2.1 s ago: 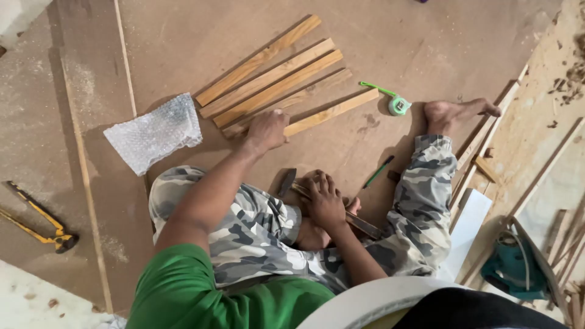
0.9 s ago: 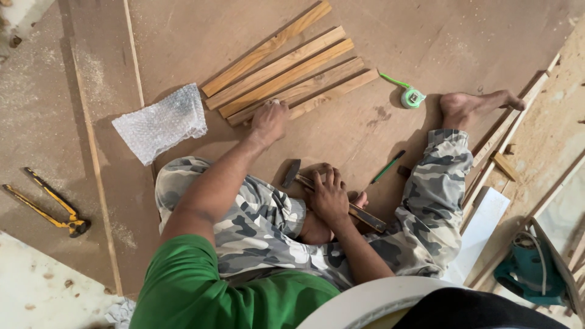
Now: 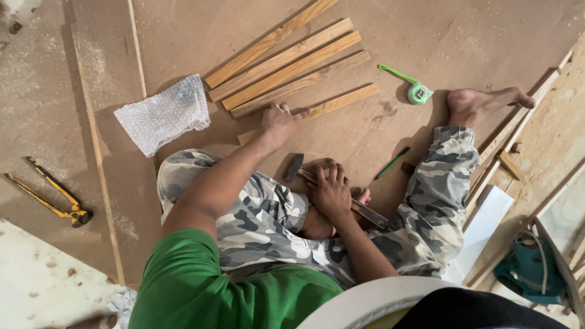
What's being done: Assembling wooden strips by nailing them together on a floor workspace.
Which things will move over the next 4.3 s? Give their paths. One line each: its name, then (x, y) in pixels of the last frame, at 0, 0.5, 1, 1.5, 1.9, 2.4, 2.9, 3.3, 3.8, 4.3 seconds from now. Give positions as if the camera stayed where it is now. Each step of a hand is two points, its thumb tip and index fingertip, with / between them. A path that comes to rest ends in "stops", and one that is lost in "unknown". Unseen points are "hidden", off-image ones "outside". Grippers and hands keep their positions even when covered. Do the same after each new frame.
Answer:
bubble wrap pouch of nails: (165, 114) (165, 114) (165, 114) (165, 114) (124, 100) (121, 90) (111, 96) (95, 66) (101, 63) (121, 67)
golden wooden strip: (309, 114) (307, 104) (304, 103) stops
left hand: (285, 118)/(309, 107) (276, 110)/(280, 108) (275, 107)/(291, 105) (278, 99)/(278, 79) (145, 120)/(134, 118) (148, 117)/(137, 101) (139, 104)/(131, 96) (126, 71)/(105, 46) (114, 62)/(114, 55) (121, 64)/(120, 60)
right hand: (312, 186)/(319, 165) (307, 181)/(317, 163) (305, 182)/(314, 164) (295, 177)/(304, 157) (278, 179)/(292, 160) (277, 178)/(291, 161) (278, 181)/(291, 165) (275, 182)/(288, 165) (276, 179)/(289, 161) (281, 178)/(294, 160)

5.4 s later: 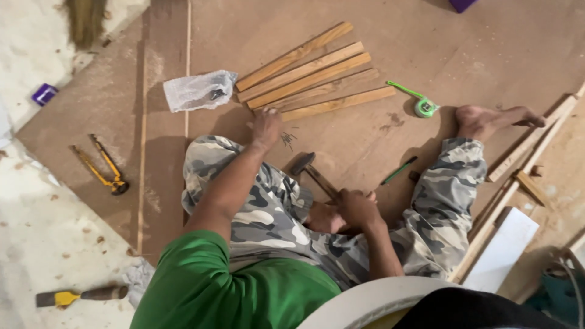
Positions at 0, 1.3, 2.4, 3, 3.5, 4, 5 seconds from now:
hammer with wooden handle: (327, 186) (368, 181) (390, 160) (386, 141) (376, 139) (377, 138) (393, 144)
golden wooden strip: (327, 107) (310, 115) (310, 120) (315, 122) (314, 124) (314, 126) (322, 124)
left hand: (277, 121)/(278, 117) (311, 122)/(304, 122) (364, 114)/(365, 111) (370, 118)/(371, 113) (371, 121)/(371, 99) (372, 121)/(368, 97) (332, 123)/(339, 108)
right hand: (338, 203)/(344, 200) (354, 192)/(351, 186) (369, 189)/(373, 181) (379, 176)/(393, 153) (377, 176)/(387, 152) (376, 174)/(386, 152) (385, 180)/(395, 160)

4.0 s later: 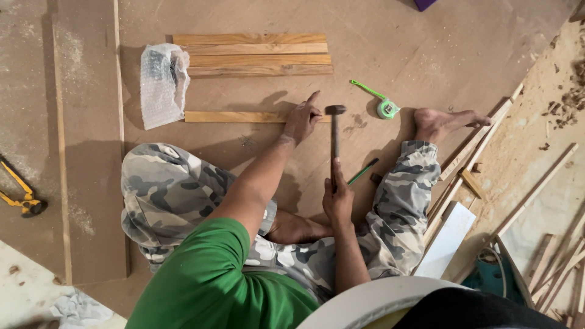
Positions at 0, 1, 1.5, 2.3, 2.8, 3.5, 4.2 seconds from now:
hammer with wooden handle: (335, 146) (347, 151) (337, 171) (339, 171) (335, 171) (340, 171) (341, 171)
golden wooden strip: (258, 117) (268, 117) (264, 113) (260, 75) (262, 74) (268, 82) (268, 82)
left hand: (319, 116)/(317, 90) (279, 117)/(286, 100) (195, 104)/(192, 99) (193, 80)/(173, 61) (197, 73)/(168, 49) (211, 86)/(178, 47) (199, 66)/(189, 50)
right hand: (327, 177)/(338, 155) (335, 183)/(348, 165) (325, 197)/(340, 175) (327, 192)/(344, 173) (325, 191)/(343, 174) (330, 188)/(347, 172) (329, 187)/(345, 172)

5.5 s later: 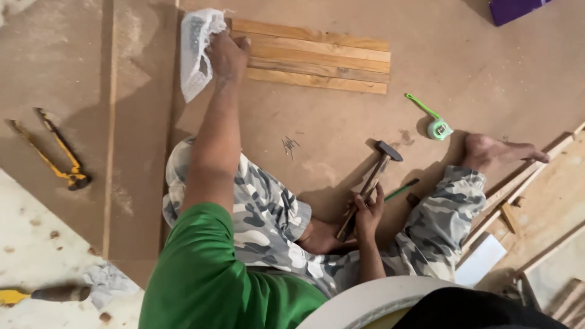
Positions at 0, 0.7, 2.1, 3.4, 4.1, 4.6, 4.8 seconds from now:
hammer with wooden handle: (370, 183) (369, 191) (376, 194) (374, 174) (384, 170) (379, 174) (369, 176)
pale wooden strip: (315, 48) (339, 81) (302, 117) (298, 119) (296, 119) stops
left hand: (248, 39)/(228, 29) (277, 58)/(265, 49) (288, 129)/(290, 125) (356, 137)/(357, 133) (355, 136)/(359, 111) (355, 138)/(358, 112) (351, 139)/(357, 115)
right hand: (358, 198)/(378, 185) (357, 200)/(377, 187) (363, 200)/(358, 196) (364, 203)/(380, 184) (369, 203)/(383, 187) (367, 205)/(379, 188) (363, 206)/(373, 186)

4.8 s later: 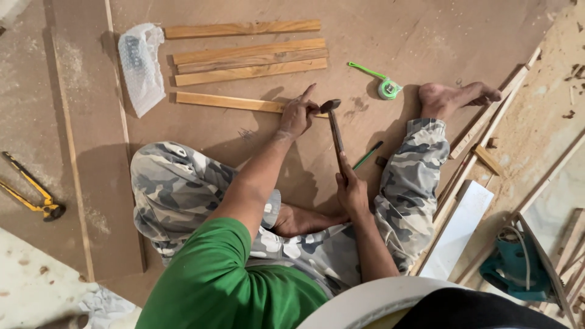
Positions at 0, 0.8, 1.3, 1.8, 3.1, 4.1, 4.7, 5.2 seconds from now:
hammer with wooden handle: (337, 143) (359, 143) (345, 149) (339, 151) (288, 134) (283, 136) (346, 177) (350, 174)
pale wooden strip: (252, 105) (270, 106) (270, 106) (286, 106) (312, 120) (310, 120) (280, 112) (280, 112)
left hand: (315, 111)/(315, 84) (244, 118)/(243, 116) (265, 124)/(266, 119) (214, 87)/(200, 80) (264, 107)/(257, 77) (262, 107)/(248, 74) (265, 114)/(266, 107) (263, 136)/(265, 130)
right hand: (338, 174)/(343, 152) (349, 176)/(361, 155) (339, 180)/(350, 156) (335, 180)/(344, 157) (297, 170)/(297, 148) (294, 166)/(294, 143) (347, 207)/(353, 186) (350, 205)/(356, 182)

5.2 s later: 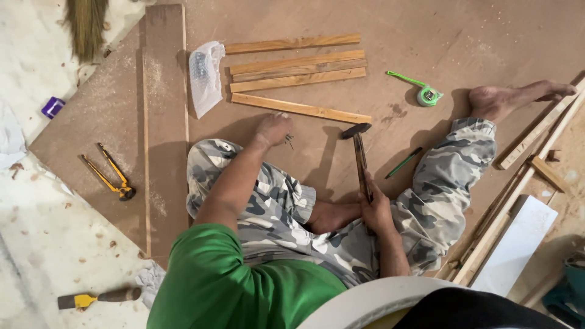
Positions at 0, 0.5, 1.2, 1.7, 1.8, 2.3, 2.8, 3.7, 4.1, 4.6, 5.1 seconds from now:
hammer with wooden handle: (362, 164) (356, 163) (332, 138) (330, 135) (333, 128) (330, 136) (332, 137) (330, 172) (328, 172) (329, 165) (326, 168)
golden wooden strip: (298, 80) (298, 80) (298, 80) (298, 80) (298, 80) (298, 80) (298, 80) (298, 80) (298, 80) (292, 81) (302, 96)
pale wooden strip: (301, 109) (306, 110) (305, 111) (304, 114) (303, 113) (308, 114) (309, 112) (208, 52) (150, 131) stops
left hand: (287, 133)/(289, 128) (309, 107)/(310, 104) (314, 112)/(314, 108) (315, 114)/(308, 90) (315, 114)/(309, 91) (317, 115)/(312, 93) (318, 113)/(313, 95) (202, 62)/(202, 59) (161, 109)/(130, 94) (266, 107)/(255, 76) (253, 108)/(259, 97)
right hand: (362, 195)/(368, 172) (361, 197)/(363, 172) (335, 173)/(338, 152) (332, 168)/(333, 148) (333, 165)/(336, 146) (335, 171)/(336, 149) (335, 171)/(336, 150) (338, 207)/(343, 185) (334, 204)/(339, 181) (334, 193)/(339, 171) (330, 192)/(335, 170)

